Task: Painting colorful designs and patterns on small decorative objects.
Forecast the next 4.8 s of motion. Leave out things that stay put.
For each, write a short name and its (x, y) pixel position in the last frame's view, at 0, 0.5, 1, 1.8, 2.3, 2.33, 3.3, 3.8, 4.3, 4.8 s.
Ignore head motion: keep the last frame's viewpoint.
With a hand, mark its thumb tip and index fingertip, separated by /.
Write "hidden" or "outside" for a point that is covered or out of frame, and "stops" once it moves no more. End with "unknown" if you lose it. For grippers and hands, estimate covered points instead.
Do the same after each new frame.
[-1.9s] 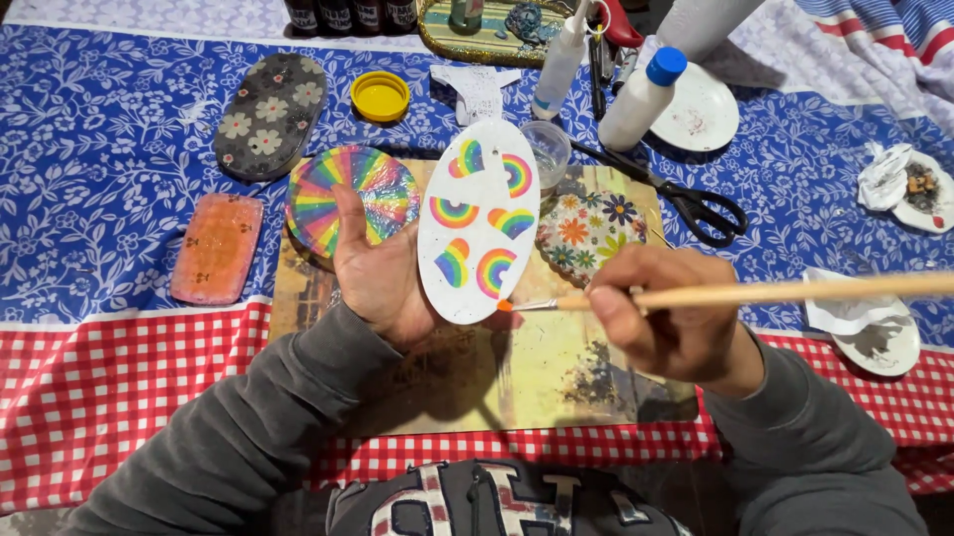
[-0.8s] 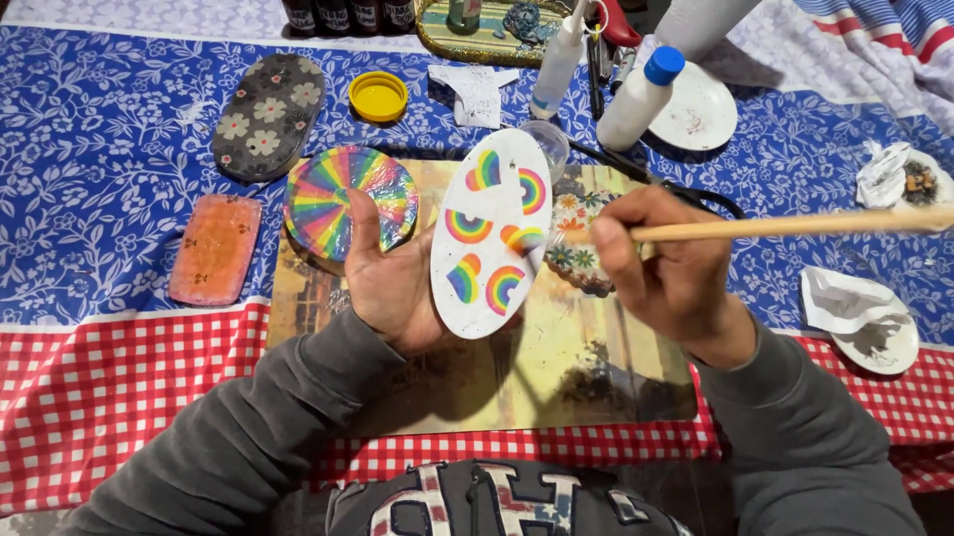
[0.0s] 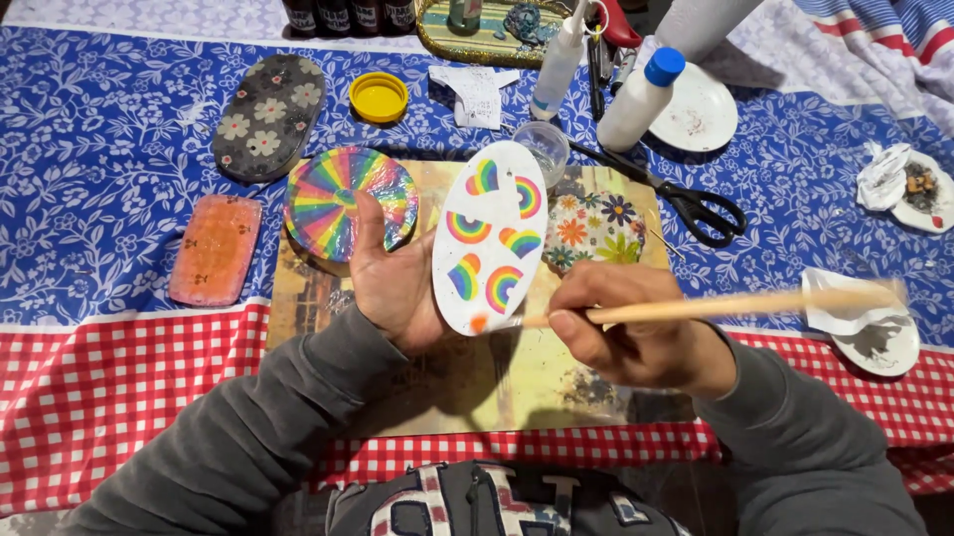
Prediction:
white oval plaque with rainbows: (489, 238) (490, 240) (507, 259) (491, 243) (476, 238) (474, 237) (470, 221) (482, 227) (487, 234) (496, 253)
long wooden paintbrush: (693, 308) (683, 300) (677, 272) (696, 382) (632, 425) (632, 425) (724, 417) (737, 260) (768, 181) (778, 145)
left hand: (348, 191)/(503, 198) (353, 193)/(502, 201) (379, 200)/(521, 218) (363, 205)/(506, 203) (344, 207)/(490, 185) (342, 206)/(488, 184) (315, 186)/(471, 175) (327, 186)/(478, 181) (332, 185)/(491, 186) (343, 188)/(498, 213)
right hand: (556, 306)/(569, 309) (554, 306)/(560, 308) (556, 296)/(557, 298) (544, 348)/(543, 340) (529, 358)/(520, 338) (528, 365)/(520, 342) (590, 343)/(584, 341) (629, 268)/(616, 281) (692, 179)/(675, 202) (705, 165)/(685, 194)

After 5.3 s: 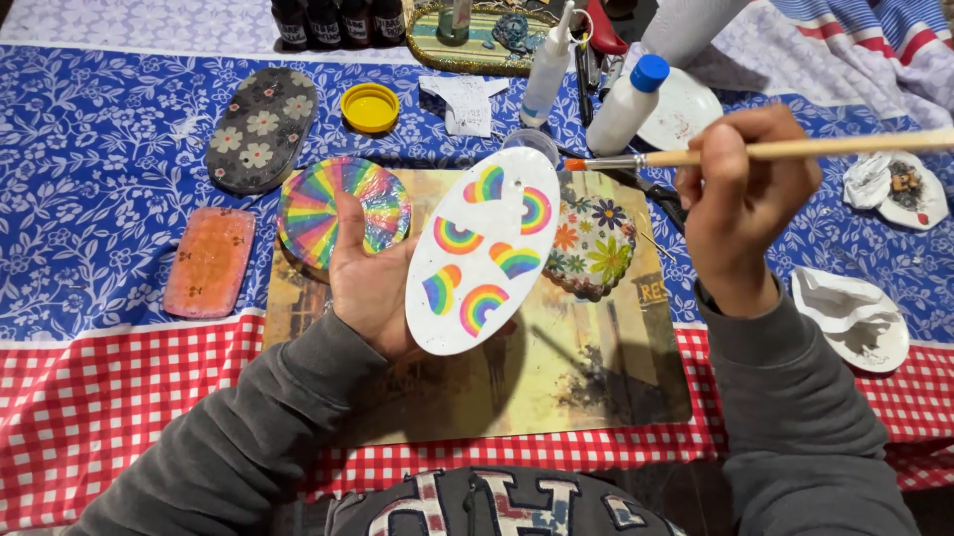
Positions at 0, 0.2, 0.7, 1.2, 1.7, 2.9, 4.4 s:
white oval plaque with rainbows: (481, 250) (477, 243) (476, 240) (483, 246) (483, 243) (457, 228) (475, 242)
long wooden paintbrush: (775, 149) (756, 230) (735, 263) (735, 251) (768, 170) (654, 116) (747, 199)
left hand: (335, 192)/(489, 209) (329, 191)/(485, 198) (327, 196)/(484, 196) (333, 197)/(500, 206) (331, 198)/(496, 203) (316, 194)/(463, 184) (337, 189)/(490, 196)
right hand: (711, 133)/(697, 157) (668, 183)/(665, 193) (638, 277)/(629, 286) (625, 252)/(620, 262) (664, 160)/(659, 182) (619, 118)/(614, 125) (599, 202)/(607, 210)

